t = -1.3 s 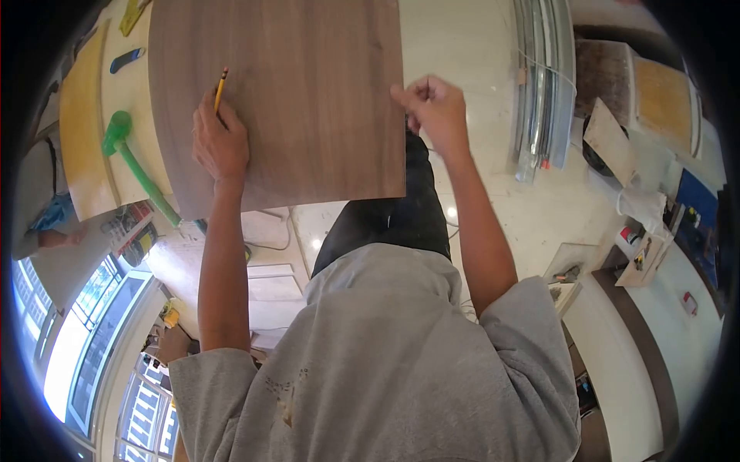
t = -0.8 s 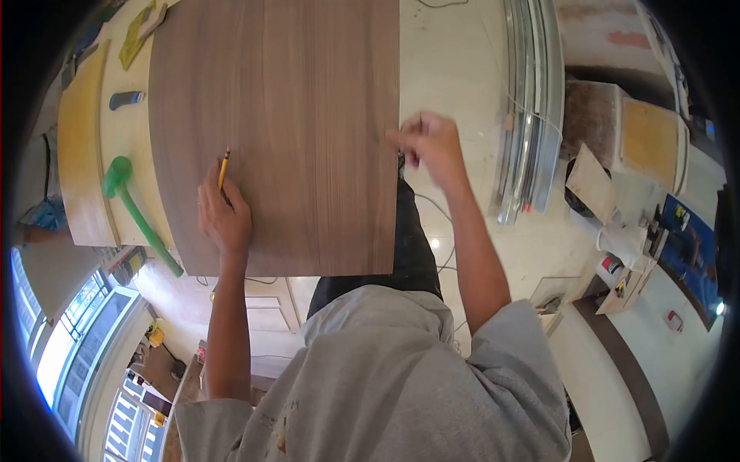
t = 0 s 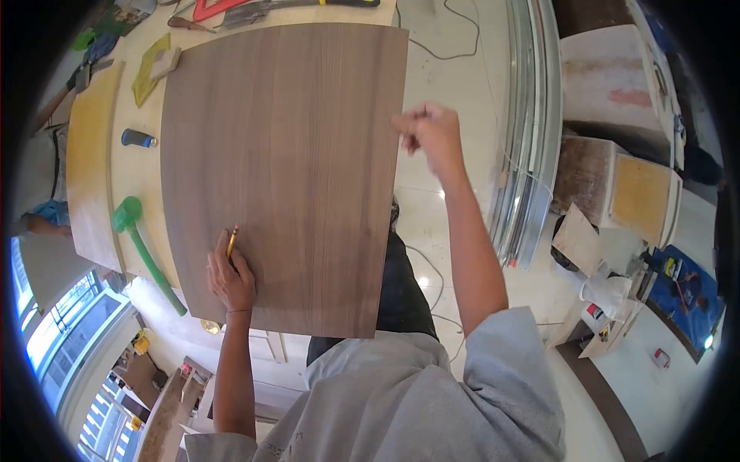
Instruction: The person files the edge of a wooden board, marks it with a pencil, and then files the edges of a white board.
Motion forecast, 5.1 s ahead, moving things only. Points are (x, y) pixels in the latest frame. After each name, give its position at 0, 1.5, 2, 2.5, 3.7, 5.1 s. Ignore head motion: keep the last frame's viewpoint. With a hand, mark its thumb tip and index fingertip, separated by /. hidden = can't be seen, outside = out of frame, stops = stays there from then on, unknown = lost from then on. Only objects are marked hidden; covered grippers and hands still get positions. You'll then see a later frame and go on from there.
yellow pencil: (232, 240) (235, 241) (237, 212) (260, 228) (396, 166) outside
left hand: (233, 248)/(224, 230) (231, 250)/(224, 232) (231, 258)/(222, 242) (258, 290)/(246, 275) (432, 209)/(423, 199) (432, 132)/(380, 142)
right hand: (395, 118)/(405, 123) (394, 91)/(408, 105) (373, 275)/(385, 281) (374, 327)/(382, 324) (530, 242)/(527, 245) (438, 6)/(435, 6)

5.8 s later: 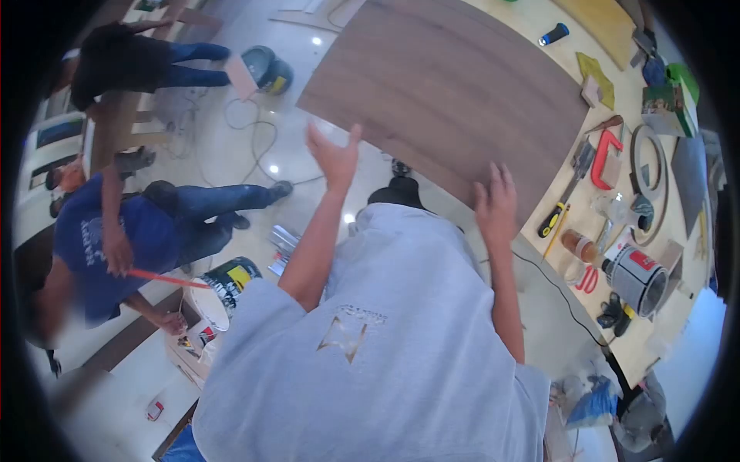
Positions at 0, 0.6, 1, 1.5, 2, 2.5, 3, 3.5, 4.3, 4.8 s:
board with one wood-grain face and one white face: (445, 98) (445, 98) (445, 98) (426, 88) (429, 85) (447, 89) (456, 90) (453, 90) (449, 103) (446, 88)
left hand: (356, 129)/(313, 118) (339, 108)/(306, 75) (336, 117)/(304, 126) (358, 122)/(351, 127) (361, 125)/(363, 133) (388, 137)/(390, 143) (391, 136)/(392, 136) (390, 131)/(390, 129) (378, 125)/(383, 128) (368, 122)/(375, 122)
right hand: (481, 185)/(496, 167) (401, 126)/(406, 97) (404, 70)/(405, 48) (412, 30)/(417, 30) (373, 13)/(384, 17) (490, 39)/(500, 28) (490, 147)/(507, 126) (402, 186)/(419, 145) unknown

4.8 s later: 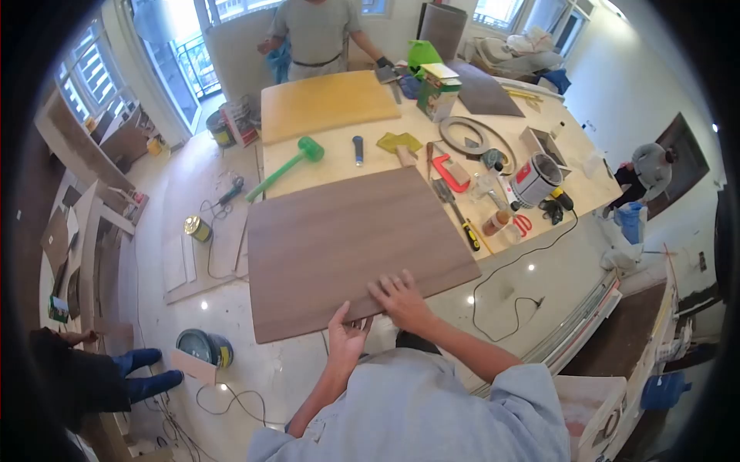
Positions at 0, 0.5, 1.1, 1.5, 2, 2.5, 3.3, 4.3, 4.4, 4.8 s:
board with one wood-grain face and one white face: (353, 248) (338, 227) (309, 137) (298, 127) (223, 154) (289, 204) (352, 250) (357, 259) (356, 255) (360, 252)
left hand: (347, 305)/(346, 303) (336, 294)/(335, 270) (339, 233)/(344, 225) (336, 231)/(340, 226) (285, 233)/(300, 224) unknown
right hand: (386, 307)/(371, 284) (383, 258)/(371, 243) (340, 99)/(335, 83) (312, 75)/(301, 64) (224, 96)/(220, 83) unknown

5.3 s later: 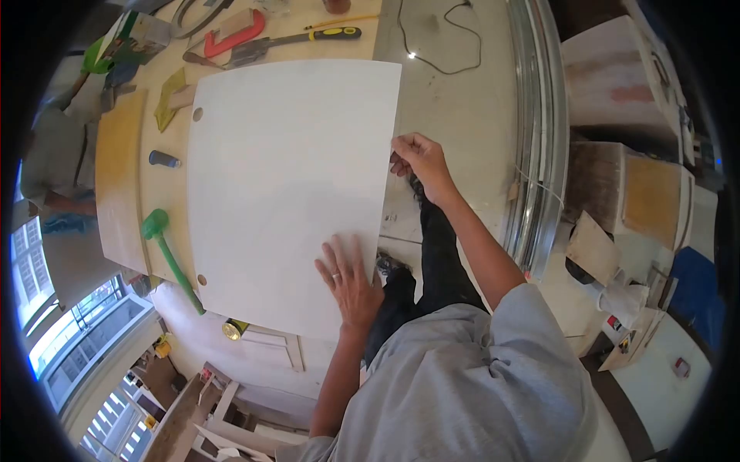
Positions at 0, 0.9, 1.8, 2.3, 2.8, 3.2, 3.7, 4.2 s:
left hand: (379, 272)/(354, 238) (377, 267)/(360, 239) (388, 311)/(361, 294) (393, 344)/(354, 345) (381, 309)/(358, 320) (347, 331)/(357, 320) (354, 330)/(347, 324) (332, 332)/(329, 321)
right hand: (392, 143)/(392, 150) (400, 76)/(396, 86) (400, 132)/(398, 117) (388, 17)/(393, 18) (396, 46)/(401, 45) (378, 157)/(381, 152) (364, 154)/(369, 152) (384, 161)/(387, 156)

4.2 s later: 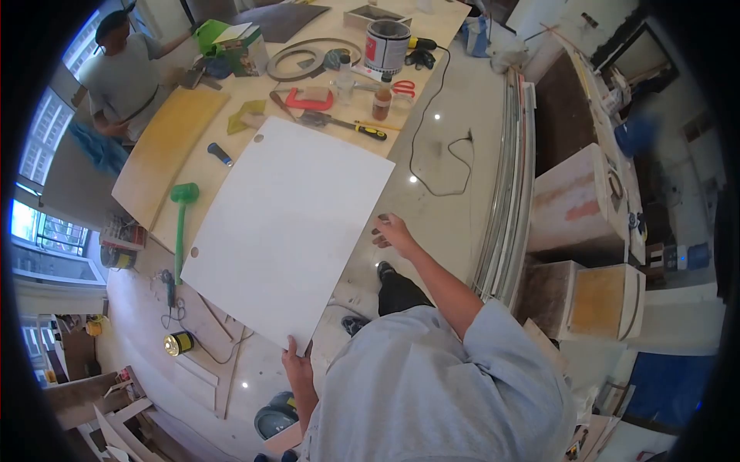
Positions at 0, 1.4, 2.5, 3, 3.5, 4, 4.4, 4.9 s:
wooden block edge trimmer with a metal blade: (254, 120) (254, 120) (232, 126) (411, 82) (467, 184) (421, 253) (406, 170) (403, 169)
left hand: (291, 339)/(289, 334) (328, 146)/(325, 138) (240, 118)/(224, 123) (430, 96)/(396, 56) (480, 203)/(461, 159) (314, 269)/(313, 249) (311, 217)/(313, 197) (307, 217)/(309, 199)
right hand: (375, 220)/(376, 221) (483, 221)/(487, 227) (495, 229)/(497, 236) (473, 175)/(470, 179) (478, 174)/(461, 170) (431, 231)/(418, 236) (416, 156)/(409, 156) (406, 154)/(407, 155)

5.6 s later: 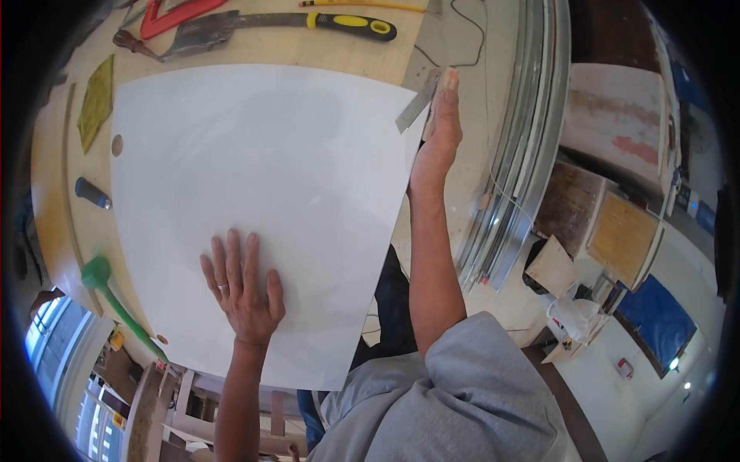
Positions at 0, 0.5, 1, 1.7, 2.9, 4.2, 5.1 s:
wooden block edge trimmer with a metal blade: (436, 102) (432, 119) (425, 153) (400, 228) (371, 321) (340, 389) (354, 363)
left hand: (264, 272)/(249, 236) (264, 273)/(249, 236) (263, 273)/(251, 237) (268, 275)/(256, 243) (270, 292)/(248, 258) unknown
right hand: (451, 92)/(445, 75) (445, 111)/(441, 87) (431, 149)/(439, 117) (404, 235)/(417, 189) (372, 334)/(383, 294) (353, 396)/(356, 371) (355, 374)/(364, 339)

